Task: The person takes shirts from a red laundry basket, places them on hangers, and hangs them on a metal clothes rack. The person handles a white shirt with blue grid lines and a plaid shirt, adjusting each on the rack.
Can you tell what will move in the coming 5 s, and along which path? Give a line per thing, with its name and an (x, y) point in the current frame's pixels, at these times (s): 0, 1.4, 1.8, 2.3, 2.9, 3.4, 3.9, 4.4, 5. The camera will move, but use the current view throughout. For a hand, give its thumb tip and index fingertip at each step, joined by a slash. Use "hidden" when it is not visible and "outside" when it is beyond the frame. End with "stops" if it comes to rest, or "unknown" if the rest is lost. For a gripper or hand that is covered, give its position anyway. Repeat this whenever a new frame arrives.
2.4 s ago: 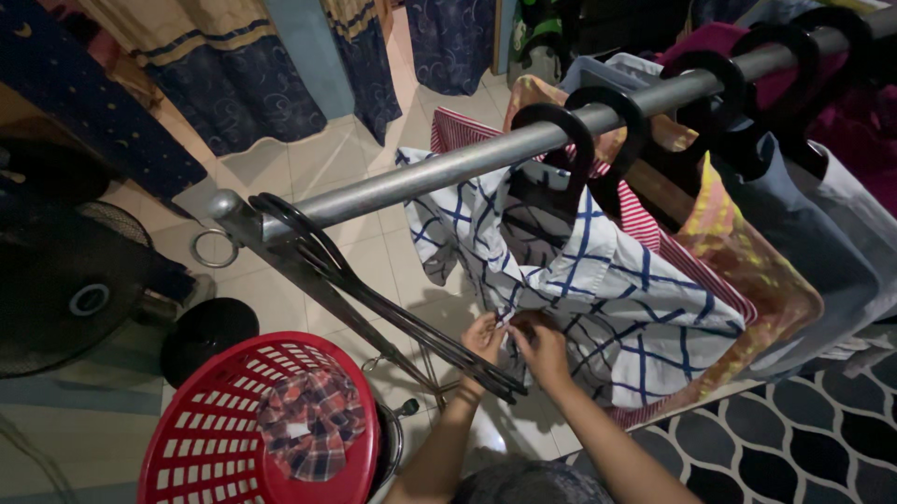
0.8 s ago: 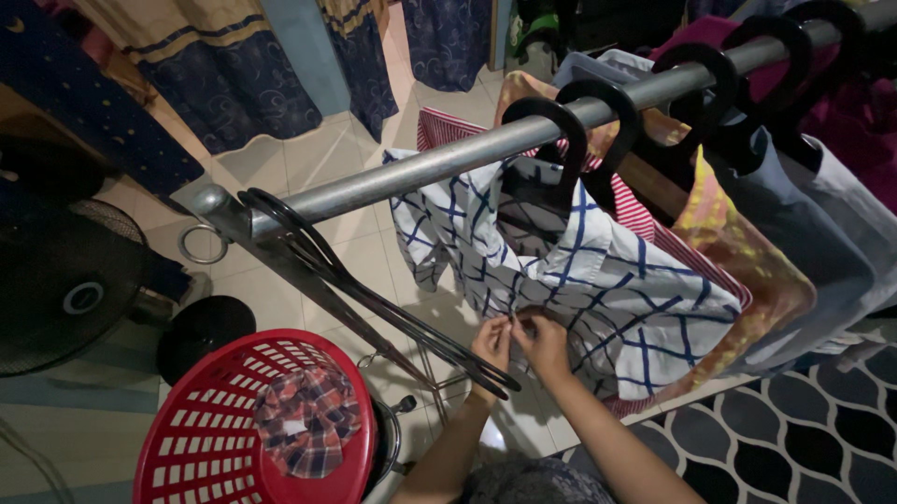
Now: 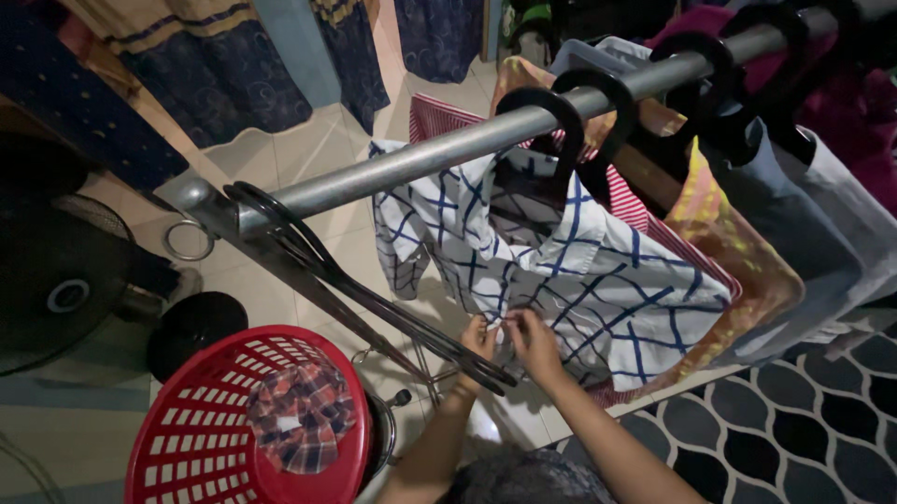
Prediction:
white shirt with blue grid lines: (561, 276) (562, 274) (560, 279) (559, 274) (559, 274) (554, 272) (547, 266) (540, 264) (549, 267)
left hand: (496, 325)/(492, 318) (498, 341)/(495, 335) (506, 340)/(500, 330) (503, 340)/(504, 334) (503, 338)/(504, 337) (509, 351)/(500, 339) (505, 350)/(505, 351) (501, 361)/(501, 359) (488, 380)/(484, 375)
right hand: (509, 324)/(511, 318) (505, 338)/(506, 332) (506, 338)/(507, 330) (506, 336)/(509, 327) (509, 336)/(520, 327) (514, 340)/(519, 333) (513, 358)/(515, 345) (518, 360)/(515, 358) (513, 376)/(513, 371)

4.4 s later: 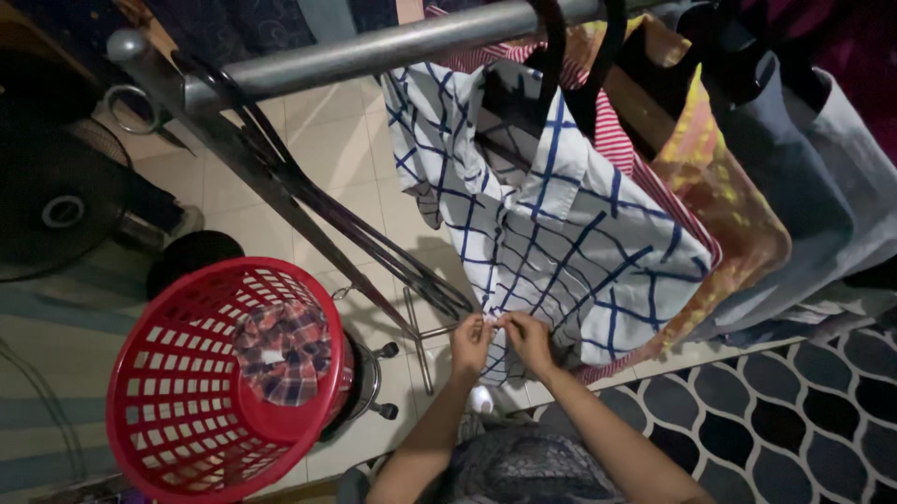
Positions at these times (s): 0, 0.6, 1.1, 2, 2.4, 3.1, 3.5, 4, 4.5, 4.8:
left hand: (490, 323)/(491, 321) (475, 339)/(471, 334) (474, 347)/(473, 342) (477, 348)/(478, 346) (472, 348)/(472, 343) (474, 334)/(472, 327) (482, 340)/(481, 329) (478, 338)/(480, 336) stops
right hand: (507, 323)/(504, 320) (500, 337)/(501, 332) (481, 345)/(481, 344) (479, 350)/(488, 348) (478, 350)/(487, 340) (478, 351)/(483, 340) (492, 340)/(492, 338) (485, 340)/(490, 336) (486, 337)/(491, 336) (483, 333)/(486, 335)

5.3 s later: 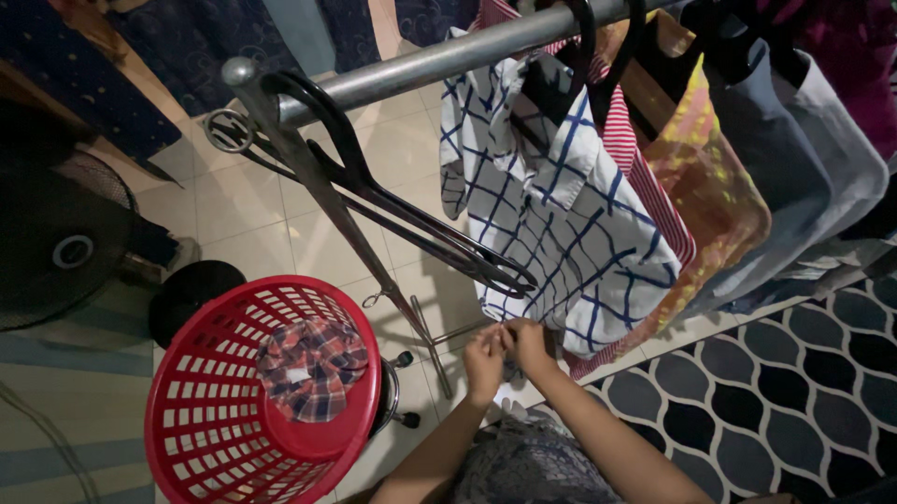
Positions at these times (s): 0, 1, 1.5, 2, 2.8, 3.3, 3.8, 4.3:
left hand: (497, 334)/(499, 328) (502, 342)/(491, 328) (495, 345)/(495, 340) (491, 351)/(490, 358) (497, 351)/(497, 353) (494, 343)/(502, 343) stops
right hand: (499, 329)/(501, 326) (498, 321)/(500, 322) (494, 352)/(497, 339) (499, 347)/(506, 343) (504, 348)/(507, 346) (498, 348)/(506, 333) (505, 336)/(508, 332) (509, 335)/(513, 330)

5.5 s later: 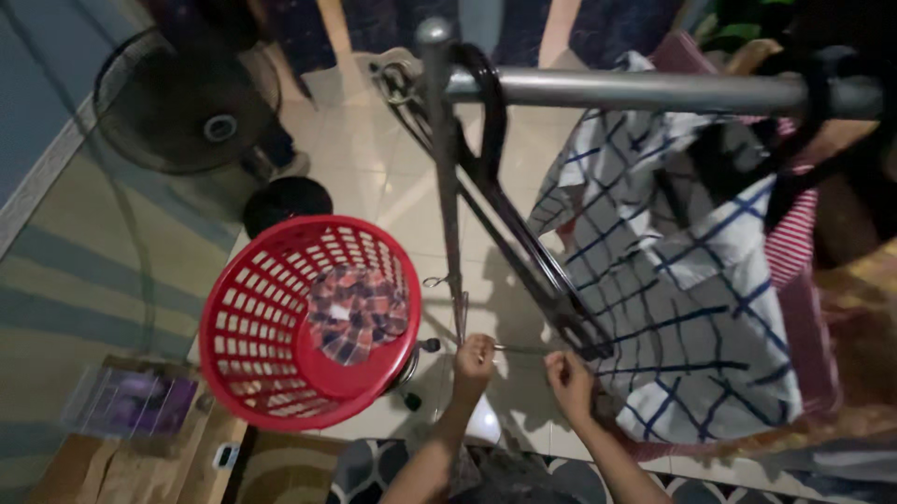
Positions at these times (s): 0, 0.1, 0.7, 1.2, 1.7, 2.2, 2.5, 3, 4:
pink and navy plaid shirt: (355, 312) (355, 312) (355, 312) (344, 321) (367, 302) (446, 341) (491, 340) (559, 402) (566, 371)
left hand: (492, 341)/(492, 343) (461, 332)/(460, 331) (390, 323)/(386, 317) (380, 316)/(378, 311) (351, 307)/(361, 293) (384, 340)/(379, 321) (477, 355)/(457, 333) (546, 377)/(554, 365) (462, 315)/(466, 307)
right hand: (551, 359)/(551, 357) (528, 356)/(527, 355) (389, 354)/(386, 317) (390, 374)/(392, 335) (398, 315)/(404, 303) (514, 338)/(494, 323) (587, 352)/(578, 352) (687, 364)/(698, 314) (655, 325)/(626, 324)

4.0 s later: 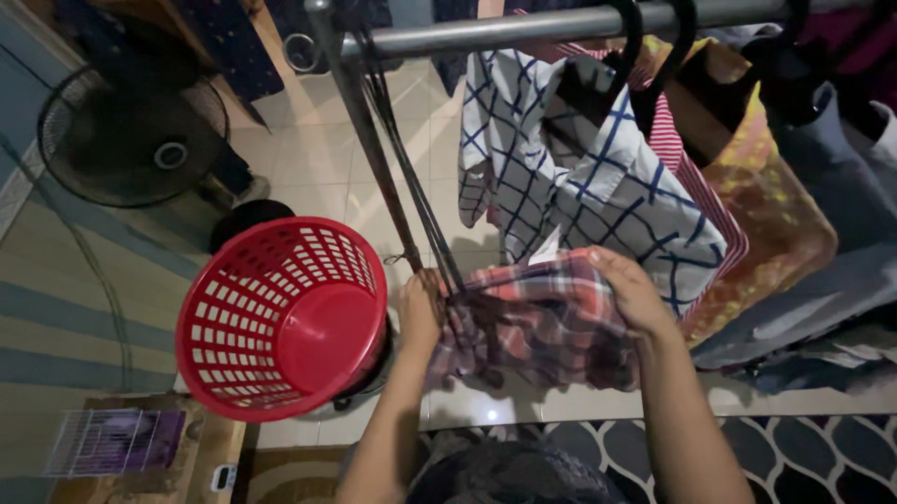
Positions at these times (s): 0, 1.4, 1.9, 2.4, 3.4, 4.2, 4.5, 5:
pink and navy plaid shirt: (535, 322) (510, 344) (512, 329) (510, 339) (515, 341) (513, 343) (513, 342) (510, 354)
left hand: (429, 288)/(431, 280) (490, 328)/(468, 306) (490, 326)/(469, 290) (458, 303)/(452, 294) (500, 323)/(497, 313) (482, 315)/(475, 303) (483, 311)/(491, 311) (480, 311)/(493, 314)
right hand: (594, 255)/(571, 260) (567, 270)/(566, 261) (548, 286)/(546, 274) (538, 302)/(529, 294) (532, 301)/(528, 286) (523, 318)/(532, 283) (527, 304)/(523, 297) (524, 326)/(528, 326)

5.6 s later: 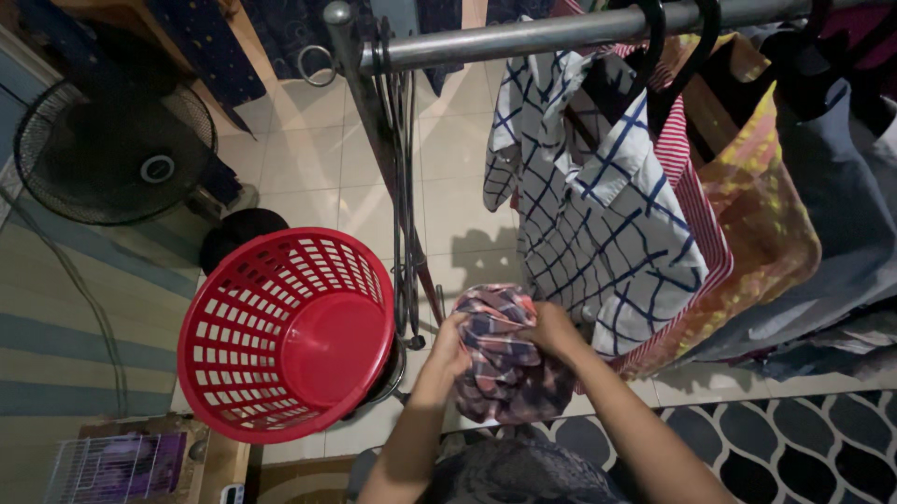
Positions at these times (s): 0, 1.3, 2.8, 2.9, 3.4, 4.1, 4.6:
pink and navy plaid shirt: (505, 353) (495, 353) (495, 329) (497, 327) (516, 329) (503, 307) (497, 303)
left hand: (471, 312)/(486, 310) (479, 306)/(502, 312) (447, 323)/(435, 289) (438, 317)/(433, 298) (506, 320)/(487, 295) (488, 277)/(484, 266) (448, 284)/(439, 278)
right hand: (517, 331)/(529, 317) (528, 293)/(530, 290) (554, 272)/(547, 274) (565, 263)/(557, 265) (540, 261)/(537, 270) (508, 316)/(527, 300) (559, 274)/(553, 287)

